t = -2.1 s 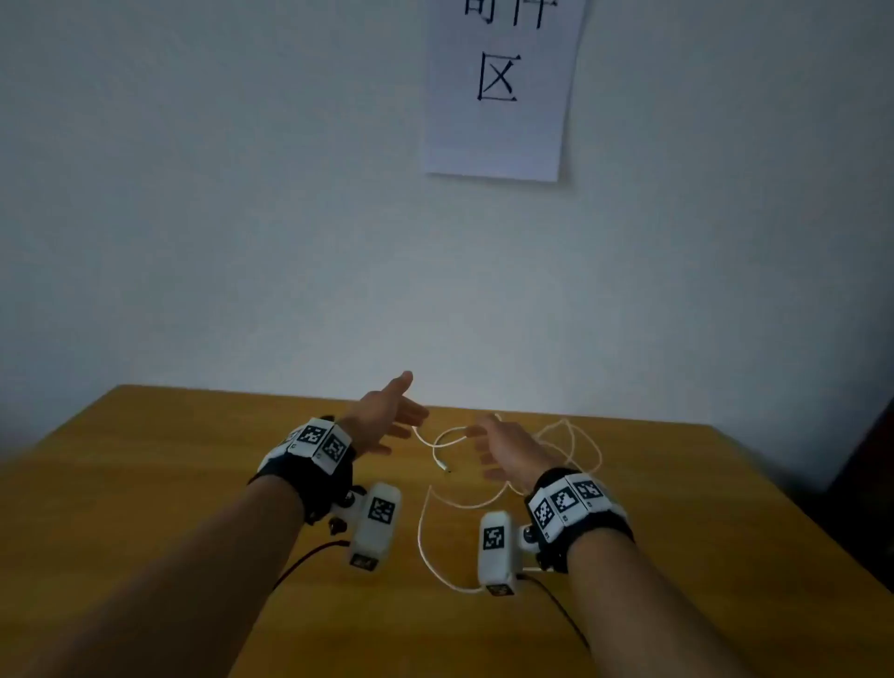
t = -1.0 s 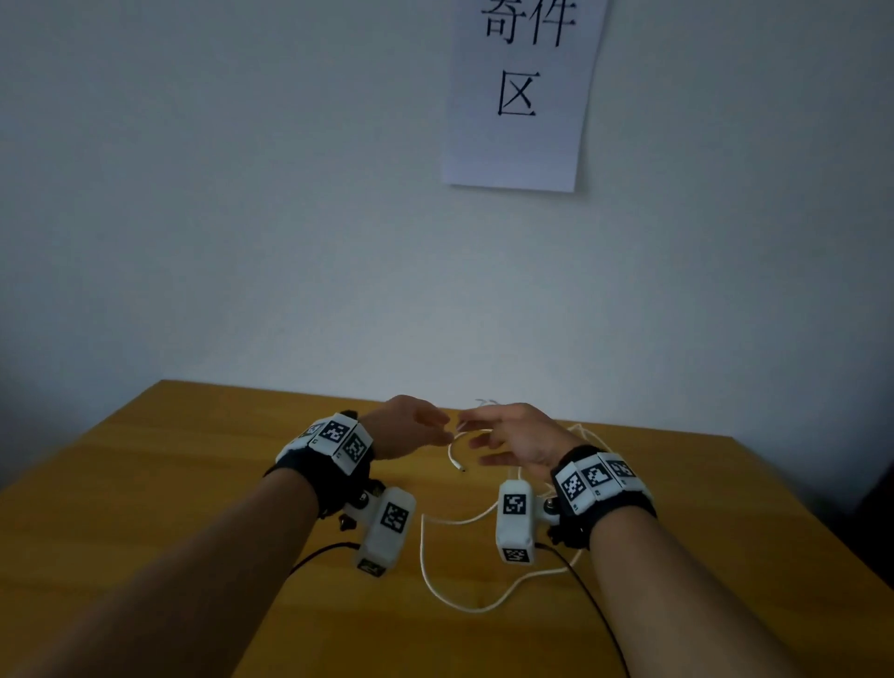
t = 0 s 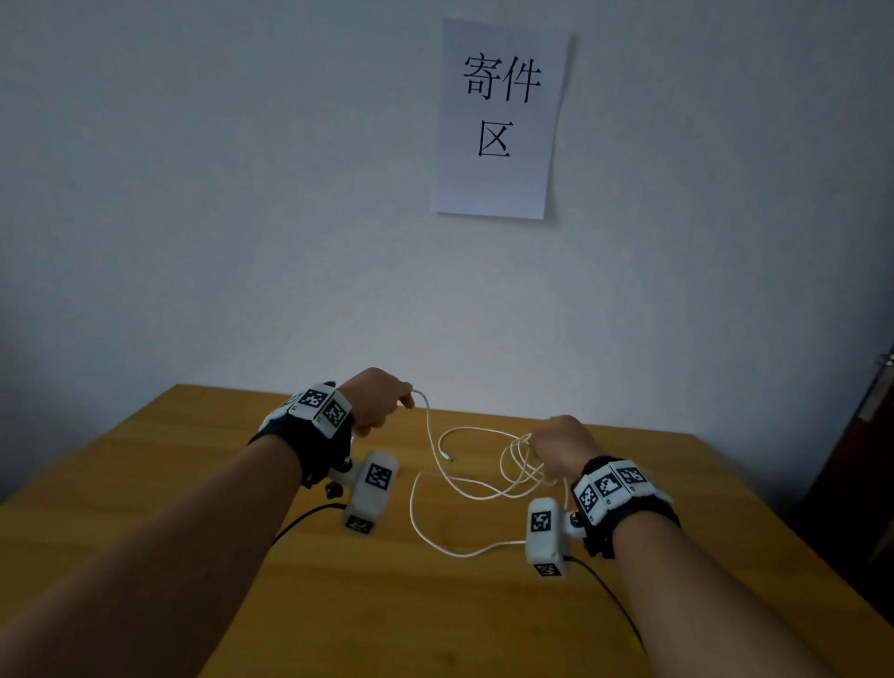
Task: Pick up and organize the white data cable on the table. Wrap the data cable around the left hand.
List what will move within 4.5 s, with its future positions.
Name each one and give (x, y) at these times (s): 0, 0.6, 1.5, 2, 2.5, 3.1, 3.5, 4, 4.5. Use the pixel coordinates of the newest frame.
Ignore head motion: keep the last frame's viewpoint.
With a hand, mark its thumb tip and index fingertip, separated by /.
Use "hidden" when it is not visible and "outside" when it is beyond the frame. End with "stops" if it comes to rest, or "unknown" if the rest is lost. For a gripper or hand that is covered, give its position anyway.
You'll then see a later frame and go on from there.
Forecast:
white data cable: (514, 472) (533, 443) (508, 493) (501, 478) (528, 447) (531, 440) (514, 480) (493, 509) (481, 516)
left hand: (403, 388)/(408, 405) (429, 358)/(427, 375) (441, 416)/(445, 409) (436, 426)/(424, 442) (441, 368)/(454, 379) (451, 399)/(453, 406) (425, 449)/(430, 455) (433, 413)/(401, 438) (440, 411)/(402, 427)
right hand: (534, 448)/(530, 452) (456, 428)/(450, 450) (443, 472)/(441, 474) (462, 421)/(473, 440) (446, 445)/(444, 458) (457, 482)/(436, 450) (477, 441)/(477, 439) (472, 486)/(468, 485) (450, 508)/(460, 506)

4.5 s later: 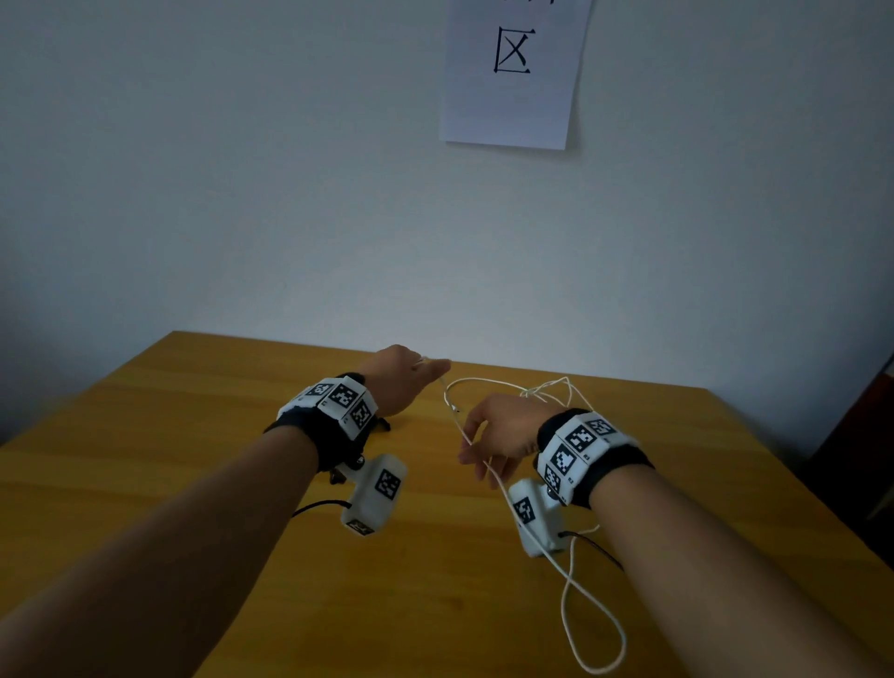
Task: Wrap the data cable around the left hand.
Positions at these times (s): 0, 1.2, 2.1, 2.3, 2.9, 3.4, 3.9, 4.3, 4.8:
white data cable: (489, 467) (496, 465) (524, 397) (527, 397) (534, 391) (541, 390) (520, 395) (493, 381) (468, 401)
left hand: (448, 359)/(407, 376) (370, 385)/(394, 384) (419, 324)/(407, 336) (450, 341)/(460, 356) (437, 395)/(439, 410) (441, 355)/(422, 376) (444, 334)/(454, 339) (434, 381)/(432, 378) (458, 378)/(429, 404)
right hand: (457, 459)/(467, 457) (504, 381)/(537, 407) (434, 403)/(440, 411) (427, 420)/(427, 415) (428, 423)/(451, 433) (470, 370)/(462, 393) (440, 415)/(426, 415) (435, 423)/(439, 439) (458, 389)/(467, 413)

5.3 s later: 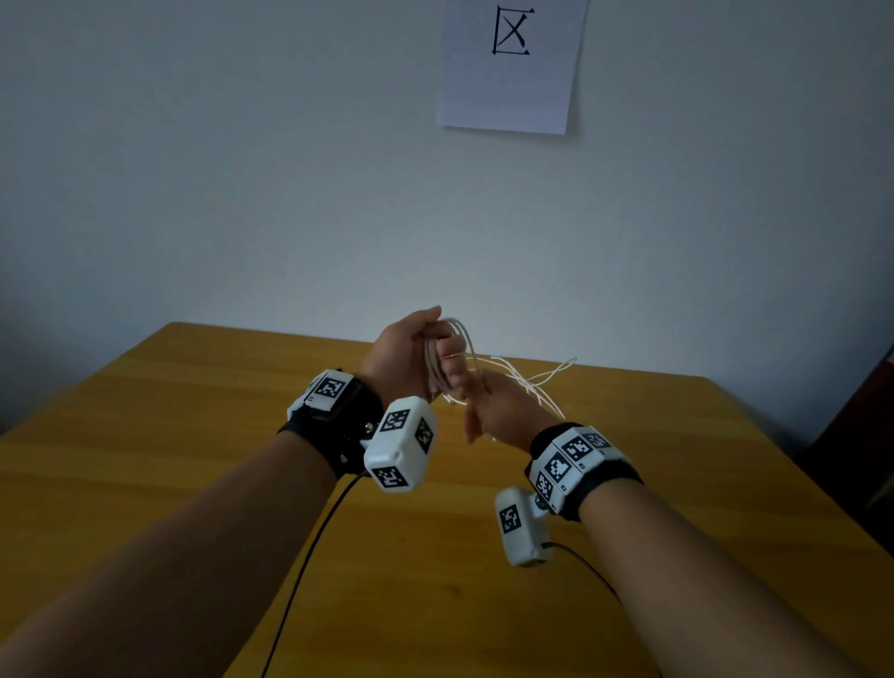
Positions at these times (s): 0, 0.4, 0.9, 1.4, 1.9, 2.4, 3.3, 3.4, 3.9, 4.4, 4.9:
white data cable: (475, 361) (470, 374) (422, 354) (458, 399) (455, 375) (439, 369) (477, 411) (476, 412) (459, 401) (442, 378) (428, 346)
left hand: (448, 313)/(429, 337) (452, 314)/(466, 338) (476, 357)/(421, 409) (458, 366)/(423, 387) (435, 312)/(429, 333) (480, 359)/(446, 393) (472, 391)/(440, 434) (474, 395)/(435, 425) (454, 334)/(450, 358) (453, 331)/(458, 335) (476, 350)/(456, 377)
right hand: (455, 366)/(457, 403) (437, 426)/(433, 404) (448, 412)/(453, 418) (460, 380)/(471, 401) (455, 402)/(461, 415) (453, 417)/(445, 414) (478, 394)/(479, 404) (477, 389)/(478, 400) (473, 391)/(456, 400) (453, 424)/(448, 420) (455, 432)/(449, 429)

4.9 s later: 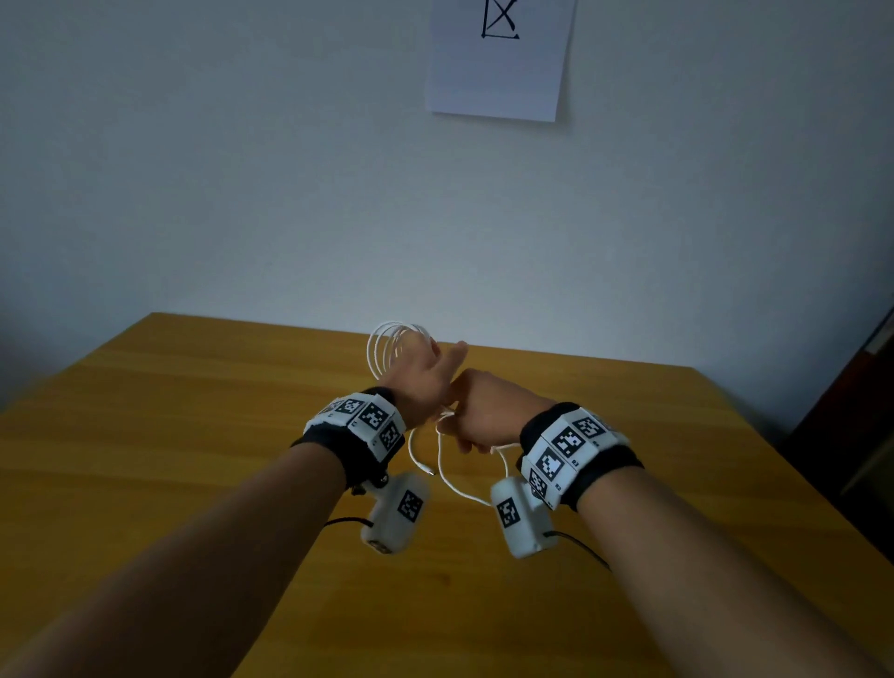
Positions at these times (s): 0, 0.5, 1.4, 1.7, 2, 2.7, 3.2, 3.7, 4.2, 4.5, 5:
white data cable: (416, 335) (418, 355) (468, 369) (437, 347) (415, 317) (468, 396) (496, 404) (492, 396) (444, 427) (424, 402) (425, 369)
left hand: (465, 339)/(445, 366) (476, 369)/(420, 400) (445, 302)/(419, 331) (419, 276)/(421, 301) (441, 313)/(454, 344) (440, 371)/(408, 390) (415, 364)/(399, 392) (406, 370)/(391, 397) (405, 395)/(385, 410) (436, 371)/(413, 383) (417, 310)/(415, 330)
right hand: (444, 421)/(437, 418) (468, 381)/(462, 384) (462, 366)/(466, 388) (448, 440)/(447, 415) (430, 423)/(446, 423) (529, 386)/(530, 405) (567, 391)/(572, 409) (549, 247)/(518, 281) (412, 350)/(401, 353) (465, 391)/(424, 360) (436, 381)/(428, 376)

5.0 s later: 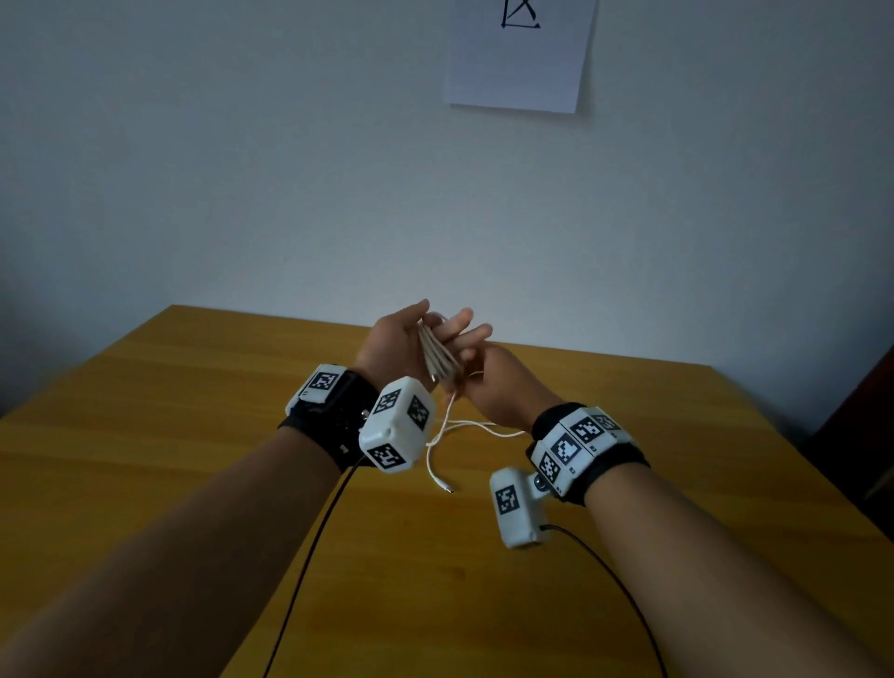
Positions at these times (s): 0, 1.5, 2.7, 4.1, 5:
white data cable: (443, 363) (485, 381) (443, 343) (470, 349) (415, 326)
left hand: (435, 303)/(433, 324) (470, 327)/(441, 357) (453, 370)/(438, 365) (433, 370)/(401, 401) (442, 333)/(435, 367)
right hand: (453, 376)/(445, 371) (494, 363)/(500, 387) (454, 424)/(452, 403) (477, 367)/(479, 386) (442, 420)/(432, 418)

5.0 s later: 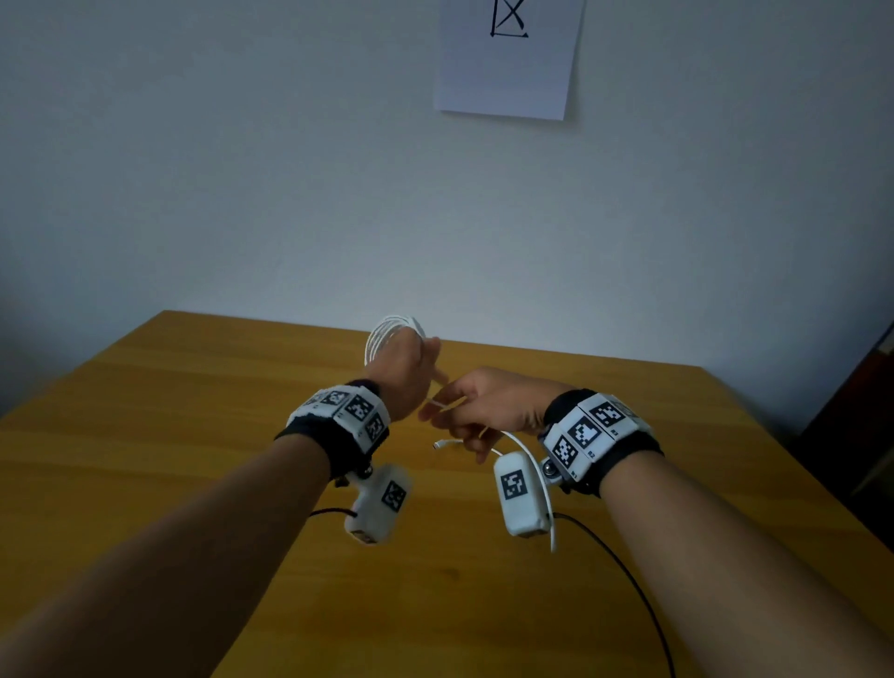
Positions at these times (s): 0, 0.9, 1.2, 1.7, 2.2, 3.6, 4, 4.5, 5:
white data cable: (408, 328) (464, 427) (450, 385) (439, 390) (450, 350) (465, 380) (444, 349) (404, 353) (454, 393)
left hand: (434, 336)/(427, 370) (487, 378)/(428, 404) (439, 338)/(416, 369) (442, 345)/(413, 397) (444, 299)/(455, 323) (455, 334)/(426, 365) (435, 301)/(458, 328) (446, 370)/(426, 402) (464, 348)/(429, 382)
right hand: (434, 421)/(425, 420) (506, 317)/(487, 376) (455, 412)/(463, 430) (493, 376)/(496, 386) (444, 388)/(451, 394) (483, 349)/(474, 371) (452, 404)/(440, 388) (449, 396)/(438, 410) (466, 364)/(457, 365)

